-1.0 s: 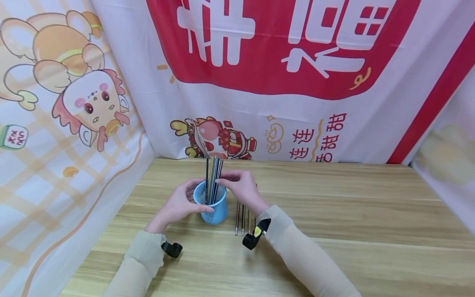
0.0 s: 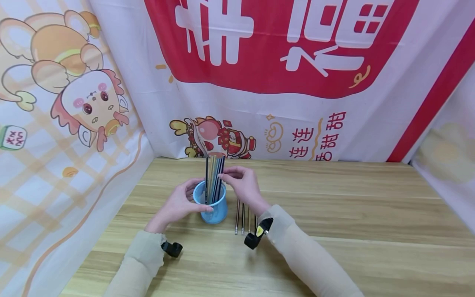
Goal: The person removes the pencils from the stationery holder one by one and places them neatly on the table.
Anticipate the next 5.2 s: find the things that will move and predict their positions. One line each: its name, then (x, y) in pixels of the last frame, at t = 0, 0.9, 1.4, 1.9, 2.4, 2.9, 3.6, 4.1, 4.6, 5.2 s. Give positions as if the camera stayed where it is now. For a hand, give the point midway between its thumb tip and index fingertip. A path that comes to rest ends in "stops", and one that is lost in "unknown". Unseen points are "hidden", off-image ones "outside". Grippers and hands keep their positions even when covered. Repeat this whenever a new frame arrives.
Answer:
dark blue pencil: (220, 179) (254, 156) (270, 167) (278, 181) (276, 196) (271, 210) (267, 213) (266, 211) stops
right hand: (217, 172) (251, 147) (266, 154) (273, 164) (272, 176) (266, 191) (260, 194) (261, 192) (257, 170) (236, 163)

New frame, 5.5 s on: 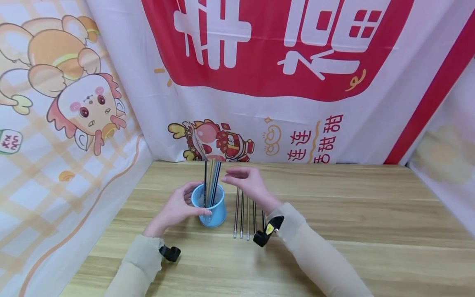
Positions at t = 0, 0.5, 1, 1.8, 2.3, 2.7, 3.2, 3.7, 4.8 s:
dark blue pencil: hidden (218, 184) (221, 183) (233, 175) (254, 162) (272, 160) (280, 165) (284, 181) (277, 212)
right hand: (222, 174) (214, 178) (213, 179) (225, 167) (244, 153) (259, 150) (268, 154) (272, 165) (268, 196)

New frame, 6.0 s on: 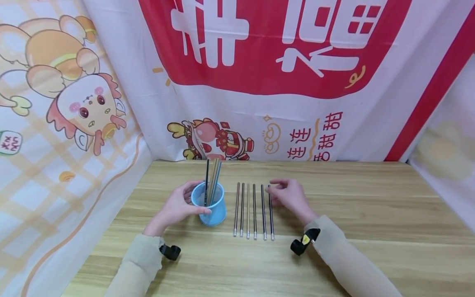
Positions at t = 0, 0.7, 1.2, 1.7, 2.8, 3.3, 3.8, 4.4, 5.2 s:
teal pencil: (216, 181) (216, 181) (216, 181) (216, 182) (221, 177) (229, 170) (247, 162) (269, 164) (279, 192)
right hand: (264, 185) (230, 172) (214, 179) (213, 178) (218, 172) (232, 158) (249, 151) (270, 151) (276, 174)

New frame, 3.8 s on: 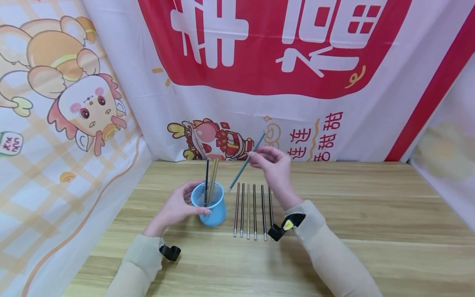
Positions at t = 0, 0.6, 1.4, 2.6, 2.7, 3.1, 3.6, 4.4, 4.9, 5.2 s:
teal pencil: (247, 163) (269, 164) (279, 192) (280, 213) (280, 212) (280, 212) (277, 196) stops
right hand: (249, 151) (270, 152) (276, 174) (274, 195) (274, 196) (274, 195) (275, 186) (238, 173) (215, 176) (212, 177)

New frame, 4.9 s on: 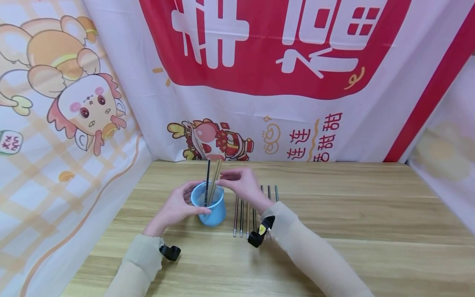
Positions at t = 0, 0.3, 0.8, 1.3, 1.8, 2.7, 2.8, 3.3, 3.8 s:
gold pencil: (215, 182) (215, 182) (216, 182) (215, 182) (221, 175) (238, 161) (242, 158) (263, 162) (281, 171)
right hand: (215, 176) (212, 177) (213, 176) (213, 176) (217, 172) (241, 147) (245, 146) (264, 145) (280, 152)

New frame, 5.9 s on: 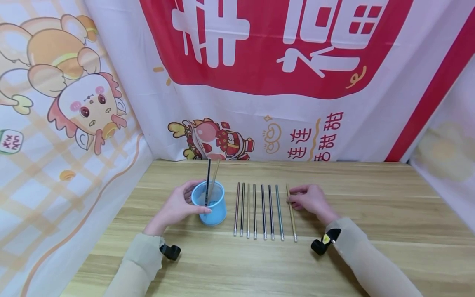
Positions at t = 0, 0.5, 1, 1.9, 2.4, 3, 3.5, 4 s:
gold pencil: (292, 212) (291, 213) (290, 212) (289, 201) stops
right hand: (285, 195) (285, 196) (284, 195) (274, 163) (243, 160) (215, 173) stops

